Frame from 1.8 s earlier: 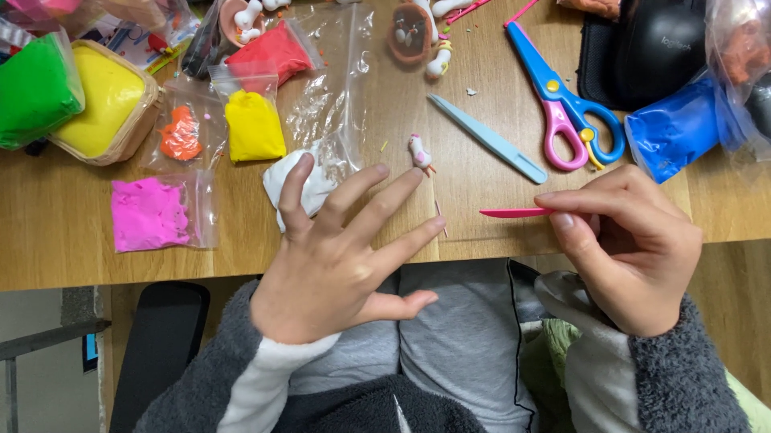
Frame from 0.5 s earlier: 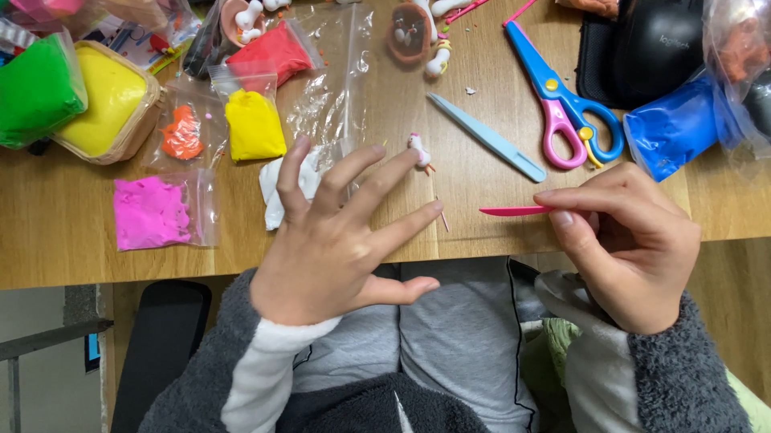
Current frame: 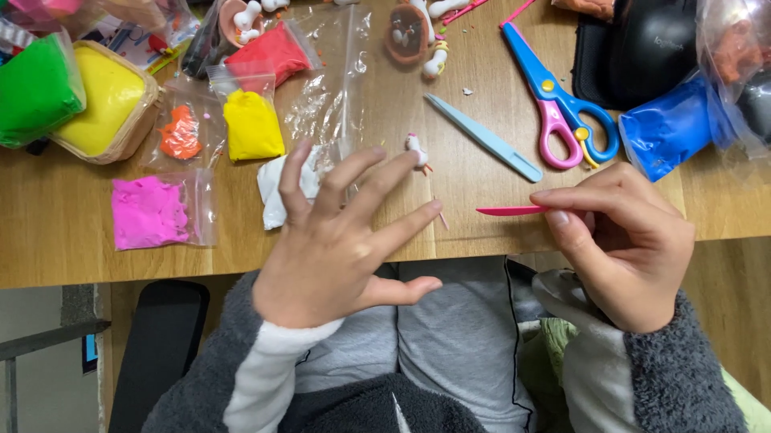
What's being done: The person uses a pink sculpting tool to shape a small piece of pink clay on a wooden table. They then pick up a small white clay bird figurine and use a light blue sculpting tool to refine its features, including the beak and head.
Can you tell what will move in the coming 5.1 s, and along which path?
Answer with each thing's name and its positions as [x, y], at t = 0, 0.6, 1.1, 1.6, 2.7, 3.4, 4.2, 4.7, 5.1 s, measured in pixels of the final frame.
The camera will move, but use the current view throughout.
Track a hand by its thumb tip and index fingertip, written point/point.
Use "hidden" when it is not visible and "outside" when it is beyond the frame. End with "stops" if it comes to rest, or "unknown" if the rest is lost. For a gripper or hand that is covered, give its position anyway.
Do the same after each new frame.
pink plastic sculpting knife: [536, 209] [536, 209] [537, 208] [499, 206] [486, 206] stops
thin pink clay strip: [442, 216] [458, 211] [452, 208] [452, 208] [452, 208] [452, 208] [453, 212] stops
left hand: [447, 293]/[431, 210] [454, 287]/[444, 201] [444, 282]/[426, 207] [436, 254]/[420, 190] [427, 249]/[433, 219] stops
right hand: [551, 202]/[544, 193] [553, 205]/[544, 193] [552, 205]/[546, 192] [520, 200]/[507, 196] [511, 197]/[493, 190] stops

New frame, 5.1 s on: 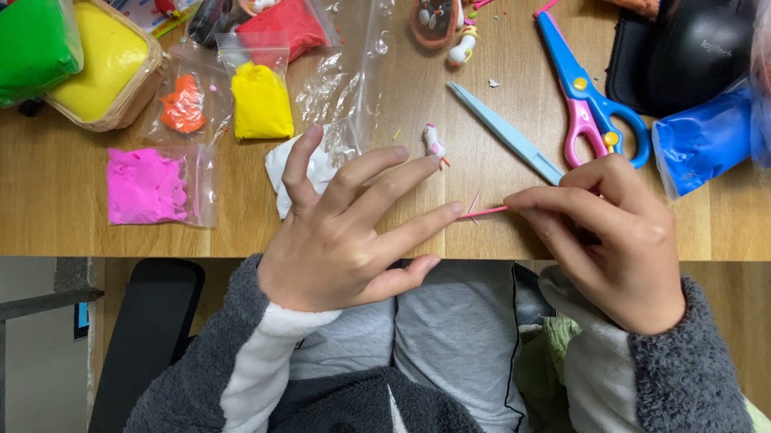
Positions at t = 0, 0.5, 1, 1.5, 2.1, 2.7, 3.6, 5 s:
pink plastic sculpting knife: [502, 208] [512, 204] [601, 213] [568, 207] [538, 210] [538, 210] [538, 210] [504, 217]
left hand: [441, 248]/[452, 213] [438, 242]/[443, 208] [455, 229]/[477, 207] [444, 226]/[470, 202] [454, 234]/[476, 206] [449, 233]/[480, 204] [449, 235]/[479, 201] [502, 280]/[523, 249]
right hand: [530, 202]/[516, 192] [537, 200]/[528, 190] [616, 216]/[617, 220] [569, 201]/[606, 182] [478, 230]/[487, 221] [473, 246]/[478, 225] [471, 247]/[476, 227] [599, 266]/[592, 231]

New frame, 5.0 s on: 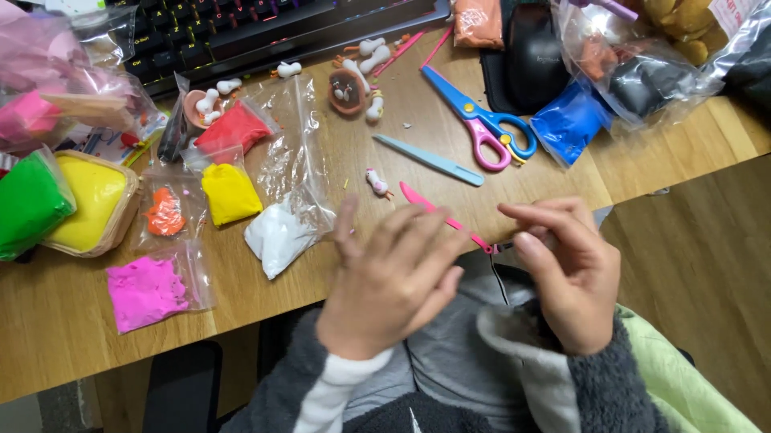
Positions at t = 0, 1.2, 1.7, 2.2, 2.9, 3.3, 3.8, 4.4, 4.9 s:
pink plastic sculpting knife: [446, 219] [426, 216] [419, 216] stops
white clay bird with pink cap: [377, 183] [377, 183] [377, 183] [377, 183] [380, 186] [388, 201] [443, 253] [434, 204] [348, 243]
left hand: [458, 268]/[463, 237] [464, 251]/[462, 230] [461, 253]/[463, 234] [383, 227]/[375, 202] [341, 217]/[352, 194] [319, 247]/[317, 230] [418, 295]/[427, 257] [422, 255]/[420, 208] [350, 274]/[343, 234]
right hand: [521, 232]/[509, 208] [480, 241]/[494, 193] [527, 250]/[537, 188] [603, 232]/[532, 194] [375, 199]/[399, 131] [378, 216]/[427, 146] [440, 294]/[525, 217] [444, 238]/[493, 166] [383, 269]/[428, 218]

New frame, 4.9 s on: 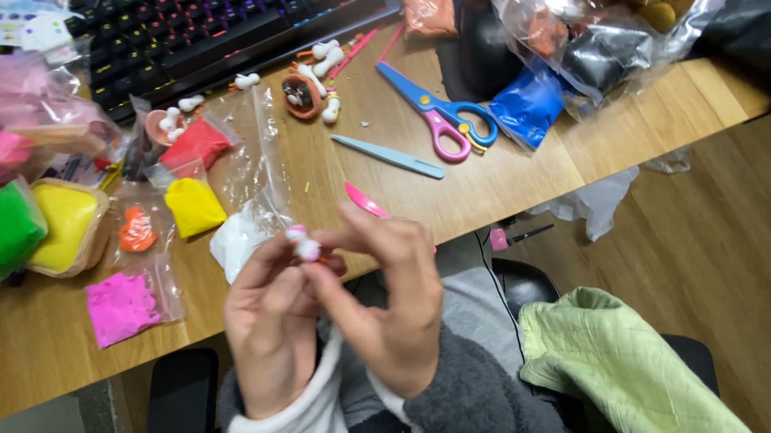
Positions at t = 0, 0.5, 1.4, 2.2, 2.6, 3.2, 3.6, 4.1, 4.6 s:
white clay bird with pink cap: [305, 244] [271, 280] [261, 319] [284, 294] [280, 282] [263, 274] [257, 277] [245, 269] [250, 271]
left hand: [300, 274]/[295, 235] [260, 294]/[259, 267] [270, 332]/[280, 308] [290, 306]/[301, 302] [284, 296]/[291, 290] [265, 299]/[272, 271] [266, 302]/[267, 273] [258, 296]/[250, 266] [258, 286]/[252, 261]
right hand: [314, 266]/[349, 211] [293, 294]/[319, 264] [304, 335]/[326, 311] [335, 381]/[318, 357] [692, 362]/[565, 234] [689, 387]/[628, 323] [476, 345]/[492, 319] [421, 363]/[438, 379] [440, 361]/[450, 380]

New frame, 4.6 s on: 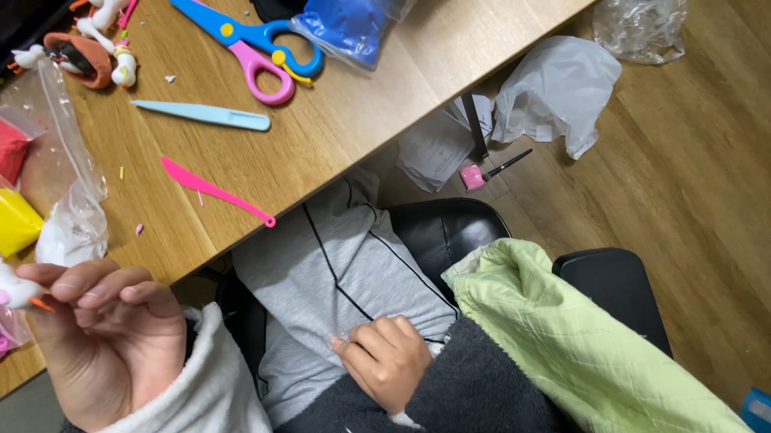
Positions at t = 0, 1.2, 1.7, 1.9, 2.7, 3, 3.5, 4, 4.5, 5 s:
pink plastic sculpting knife: [217, 192] [217, 192] [217, 192] [217, 192] [217, 193] [283, 141] [331, 134] [312, 195] [180, 244] [214, 184]
white clay bird with pink cap: [14, 291] [64, 295] [61, 306] [68, 289] [126, 221] [126, 210] [122, 144] stops
left hand: [37, 306]/[27, 277] [22, 344]/[46, 304] [21, 351]/[40, 315] [29, 327]/[42, 296] [58, 250]/[85, 218] [52, 242]/[84, 207] [29, 231]/[67, 190] [43, 279]/[29, 208] [81, 266]/[66, 220] [162, 230]/[148, 218]
right hand: [330, 337]/[348, 354] [440, 264]/[449, 264] [459, 253]/[467, 254] [438, 261]/[440, 261] [233, 215]/[222, 195] [307, 153]/[315, 141] [358, 168]/[347, 150] [319, 228]/[319, 214] [196, 257]/[186, 243] [190, 181]/[182, 178]

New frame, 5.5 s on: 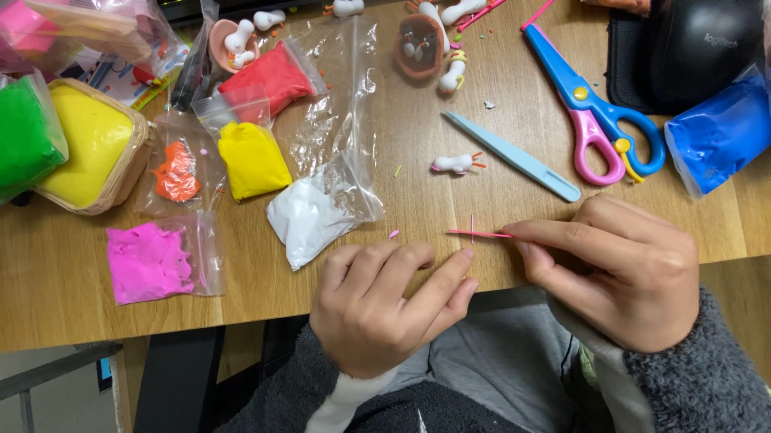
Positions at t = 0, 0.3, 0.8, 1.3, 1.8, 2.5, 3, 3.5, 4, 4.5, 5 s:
pink plastic sculpting knife: [504, 236] [502, 236] [502, 235] [505, 235] [506, 236] [570, 211] [578, 210] [574, 88] [573, 102] stops
light blue plastic tweezers: [512, 155] [512, 155] [512, 155] [512, 155] [512, 155] [512, 155] [512, 155] [512, 155] [508, 163] [468, 306] [558, 295]
left hand: [473, 275]/[468, 256] [471, 273]/[468, 253] [467, 266]/[475, 233] [465, 268]/[472, 245] [466, 267]/[447, 259] [463, 269]/[474, 235] [459, 274]/[480, 242] [407, 298]/[443, 245] [394, 286]/[402, 249] [455, 295]/[462, 287] [416, 270]/[361, 177]
right hand: [519, 238]/[510, 226] [520, 239]/[509, 224] [519, 239]/[508, 222] [519, 240]/[510, 224] [513, 244]/[507, 226] [581, 215]/[575, 205] [585, 213]/[582, 200] [584, 102]/[598, 96] [508, 171]/[534, 158] [499, 314]/[465, 295] [518, 284]/[529, 255]

